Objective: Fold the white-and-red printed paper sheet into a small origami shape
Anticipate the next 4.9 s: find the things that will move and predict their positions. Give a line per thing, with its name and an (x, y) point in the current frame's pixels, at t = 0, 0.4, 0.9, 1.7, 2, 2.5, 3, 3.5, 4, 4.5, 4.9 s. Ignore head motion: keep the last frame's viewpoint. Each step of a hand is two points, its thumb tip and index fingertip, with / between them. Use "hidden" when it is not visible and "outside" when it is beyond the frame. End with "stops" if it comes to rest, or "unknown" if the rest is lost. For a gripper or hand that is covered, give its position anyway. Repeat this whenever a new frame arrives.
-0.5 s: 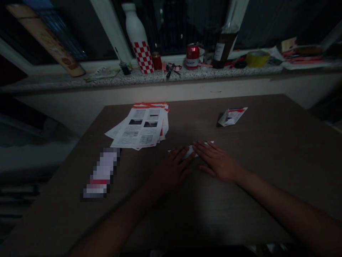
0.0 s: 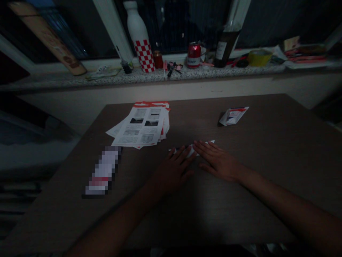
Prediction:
left hand: (193, 173)/(197, 155) (192, 171)/(198, 155) (192, 171)/(197, 154) (192, 171)/(198, 155) (192, 171)/(198, 156) (192, 167)/(196, 155) (189, 159)/(192, 155) (194, 175)/(195, 155) (193, 169)/(197, 156) (191, 157)/(193, 153) (193, 157)/(193, 153)
right hand: (200, 167)/(193, 147) (199, 166)/(193, 147) (199, 166)/(194, 147) (200, 159)/(194, 144) (202, 154)/(196, 139) (205, 155)/(197, 148) (205, 157)/(198, 152) (202, 174)/(196, 151) (206, 163)/(200, 144) (205, 157)/(199, 150) (205, 156)/(199, 149)

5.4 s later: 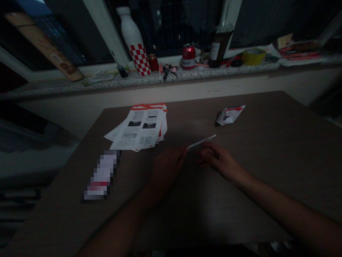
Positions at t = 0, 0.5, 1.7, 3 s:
folded printed paper triangle: (194, 146) (204, 152) (202, 153) (202, 150)
left hand: (187, 153)/(189, 146) (198, 163)/(199, 155) (191, 157)/(192, 150) (191, 159)/(192, 152)
right hand: (201, 155)/(198, 149) (198, 164)/(195, 147) (200, 164)/(194, 148) (201, 163)/(196, 158)

